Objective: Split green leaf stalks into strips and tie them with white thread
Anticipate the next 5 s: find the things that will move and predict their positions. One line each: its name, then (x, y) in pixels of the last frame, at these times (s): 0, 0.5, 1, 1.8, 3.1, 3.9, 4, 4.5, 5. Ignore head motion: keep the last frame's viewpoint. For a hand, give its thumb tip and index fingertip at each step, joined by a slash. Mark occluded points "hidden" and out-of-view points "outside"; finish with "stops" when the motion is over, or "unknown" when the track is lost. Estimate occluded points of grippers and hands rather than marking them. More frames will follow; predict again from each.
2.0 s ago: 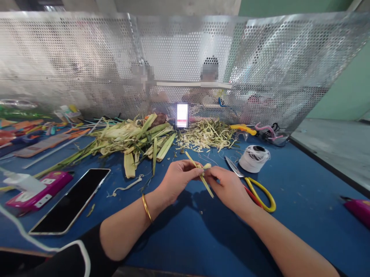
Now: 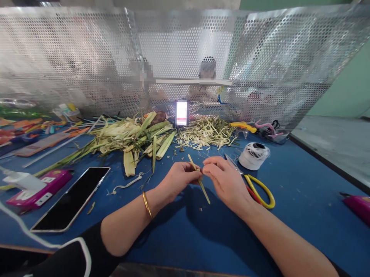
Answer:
small tied bundle of green leaf strips: (200, 178) (206, 182) (204, 176) (206, 183) (201, 176) (203, 190) (203, 192) (199, 195) (196, 193)
left hand: (206, 175)/(204, 175) (209, 184)/(207, 180) (206, 175)/(205, 175) (210, 186)/(206, 179) (204, 177)/(202, 176) (208, 194)/(202, 190) (203, 189)/(200, 192) (199, 191)/(194, 190) (184, 186)/(191, 186)
right hand: (210, 172)/(203, 176) (209, 169)/(207, 173) (203, 173)/(207, 178) (207, 171)/(207, 177) (208, 171)/(206, 176) (207, 180)/(205, 185) (207, 180)/(205, 185) (202, 182)/(201, 188) (202, 183)/(200, 188)

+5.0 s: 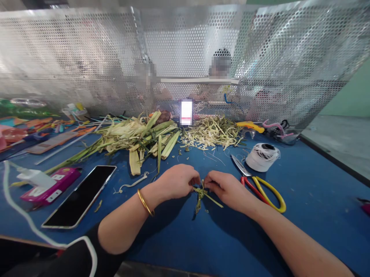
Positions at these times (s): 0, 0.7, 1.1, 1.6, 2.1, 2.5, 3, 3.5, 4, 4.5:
left hand: (190, 187)/(197, 187) (199, 190)/(195, 191) (197, 188)/(195, 191) (201, 177)/(199, 181) (202, 178)/(198, 182) (206, 182)/(205, 188) (206, 181)/(207, 188) (205, 179)/(205, 183) (208, 192)/(210, 191) (207, 189)/(210, 188)
right hand: (209, 184)/(206, 189) (208, 185)/(206, 191) (207, 185)/(204, 192) (208, 186)/(207, 193) (210, 185)/(209, 192) (214, 188)/(211, 194) (212, 191)/(210, 191) (208, 181)/(210, 185) (208, 180)/(210, 183) (211, 191)/(211, 187)

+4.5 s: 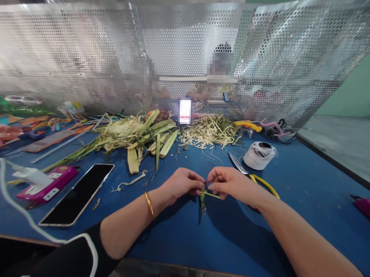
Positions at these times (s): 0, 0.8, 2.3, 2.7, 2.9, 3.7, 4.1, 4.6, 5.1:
small tied bundle of green leaf strips: (203, 195) (203, 194) (204, 194) (202, 193) (200, 192) (200, 191) (200, 189) stops
left hand: (205, 187)/(208, 185) (208, 184)/(206, 185) (200, 185)/(203, 184) (199, 183)/(205, 183) (199, 182)/(204, 181) (196, 182)/(203, 184) (197, 179)/(201, 182) (199, 179)/(201, 181) (200, 177)/(200, 179)
right hand: (209, 189)/(209, 185) (210, 182)/(207, 180) (205, 187)/(197, 178) (209, 185)/(203, 185) (203, 185)/(204, 186) (206, 185)/(204, 186) (203, 181)/(205, 187) (204, 181)/(199, 180) (205, 177)/(205, 180)

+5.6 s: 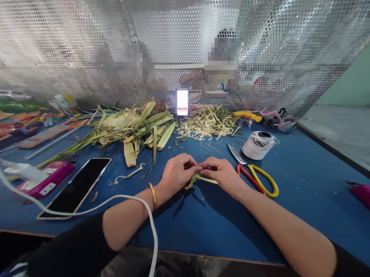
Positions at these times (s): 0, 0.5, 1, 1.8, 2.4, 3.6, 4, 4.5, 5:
left hand: (199, 168)/(196, 171) (201, 167)/(195, 170) (196, 168)/(194, 171) (189, 169)/(189, 172) (188, 168)/(189, 171) (189, 168)/(188, 172) (198, 168)/(194, 172) stops
right hand: (199, 171)/(197, 171) (200, 168)/(201, 170) (207, 168)/(207, 170) (201, 171)/(203, 171) (203, 162)/(206, 169) (202, 169)/(207, 175) (201, 166)/(204, 173) (200, 169)/(204, 175) (199, 170)/(204, 176)

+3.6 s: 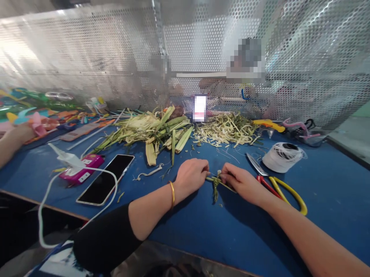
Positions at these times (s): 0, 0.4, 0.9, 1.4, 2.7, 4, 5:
small tied bundle of green leaf strips: (216, 182) (216, 183) (213, 184) (213, 186) (216, 188) (217, 190) (216, 186)
left hand: (207, 172)/(206, 176) (217, 173)/(214, 176) (215, 173)/(212, 178) (214, 174)/(211, 178) (219, 180)/(216, 176) (221, 182)/(223, 184) (219, 175)/(219, 178)
right hand: (221, 174)/(226, 181) (221, 171)/(223, 179) (219, 174)/(223, 181) (218, 175)/(223, 182) (221, 171)/(226, 178) (218, 167)/(217, 164) (220, 177)/(224, 182)

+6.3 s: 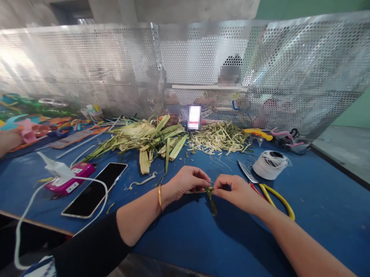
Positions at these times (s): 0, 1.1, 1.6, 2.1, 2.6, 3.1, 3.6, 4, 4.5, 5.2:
small tied bundle of green leaf strips: (209, 192) (206, 186) (206, 185) (210, 181) (209, 179) (208, 179) (210, 186) (209, 190) (210, 182) (208, 180)
left hand: (212, 186)/(210, 183) (206, 179)/(209, 180) (209, 178)/(209, 179) (208, 176)/(207, 177) (205, 177)/(204, 178) (205, 176)/(203, 177) (211, 172)/(205, 176) (211, 177)/(206, 179) (198, 157)/(197, 161) (216, 181)/(211, 184)
right hand: (214, 189)/(217, 193) (211, 181)/(210, 179) (212, 182)/(208, 182) (214, 177)/(212, 179) (220, 173)/(219, 176) (217, 174)/(214, 176) (215, 175)/(216, 181) (211, 180)/(211, 183) (215, 175)/(215, 176) (219, 170)/(218, 171)

